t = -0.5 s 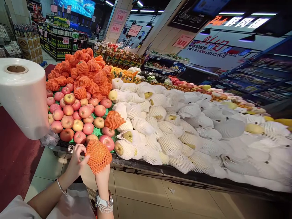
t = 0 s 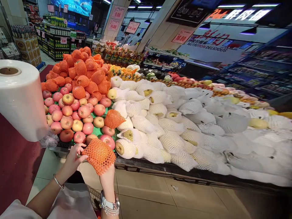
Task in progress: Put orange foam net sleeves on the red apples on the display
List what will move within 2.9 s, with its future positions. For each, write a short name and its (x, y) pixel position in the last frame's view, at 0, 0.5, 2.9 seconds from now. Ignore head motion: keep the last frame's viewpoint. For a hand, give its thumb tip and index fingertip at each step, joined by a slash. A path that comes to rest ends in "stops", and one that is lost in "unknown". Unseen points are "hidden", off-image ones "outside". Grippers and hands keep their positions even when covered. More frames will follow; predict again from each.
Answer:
yellow-red apple: (97, 154) (93, 158) (105, 127)
orange foam net sleeve: (99, 156) (96, 160) (105, 127)
left hand: (85, 154)/(85, 152) (82, 149)/(86, 146) unknown

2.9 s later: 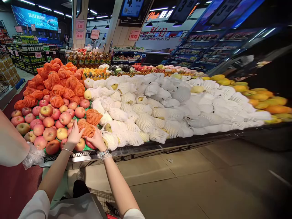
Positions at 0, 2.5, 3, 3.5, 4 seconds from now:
yellow-red apple: (86, 128) (81, 132) stops
orange foam net sleeve: (86, 128) (82, 132) stops
orange foam net sleeve: hidden (129, 177) (71, 159) (73, 160) (67, 158)
right hand: (85, 136)/(89, 125) (133, 177)/(149, 174) (84, 161)/(89, 151) (74, 162)/(74, 161) (81, 160)/(84, 162)

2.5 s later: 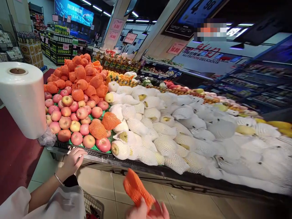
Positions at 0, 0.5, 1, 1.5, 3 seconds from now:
orange foam net sleeve: (137, 190) (82, 150) (84, 152) (78, 148) (92, 169)
left hand: (82, 155)/(87, 156) (74, 150)/(73, 149) (85, 162)/(84, 157) (67, 156)/(72, 143) (84, 173)/(84, 174)
right hand: (142, 191)/(161, 195) (95, 156)/(101, 150) (86, 154)/(85, 154) (92, 155)/(93, 158) (95, 155)/(88, 149)

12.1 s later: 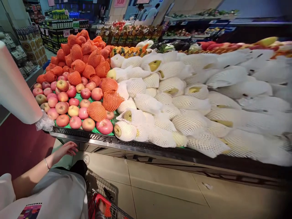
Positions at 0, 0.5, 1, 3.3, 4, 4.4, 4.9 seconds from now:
orange foam net sleeve: hidden hidden hidden (93, 150) (105, 156) (119, 171) (125, 174)
left hand: (76, 145)/(76, 147) (70, 142)/(71, 145) (76, 148)/(78, 147) (84, 153)/(84, 151) (97, 129)/(104, 132) (103, 130)/(111, 127) (103, 123)/(108, 121)

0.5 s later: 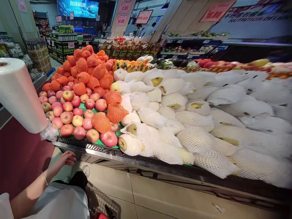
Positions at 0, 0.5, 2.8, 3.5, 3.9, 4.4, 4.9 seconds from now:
orange foam net sleeve: hidden hidden (99, 165) (112, 173) (128, 191) (133, 194) (131, 190)
left hand: (73, 153)/(74, 155) (82, 162)/(83, 160) (90, 168)/(90, 166) (103, 142)/(110, 146) (107, 142)/(116, 139) (108, 135)/(113, 133) (105, 138)/(119, 139)

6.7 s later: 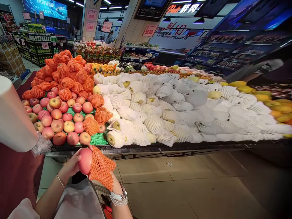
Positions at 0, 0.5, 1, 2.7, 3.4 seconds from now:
large red apple: (86, 161) (85, 158) (81, 154) (84, 154) (85, 159)
orange foam net sleeve: (101, 167) (97, 164) (90, 161) (86, 156) (87, 160)
left hand: (82, 155)/(86, 150) (88, 159)/(87, 149) (82, 153)/(80, 145) (80, 153)/(79, 147) (82, 159)/(83, 149)

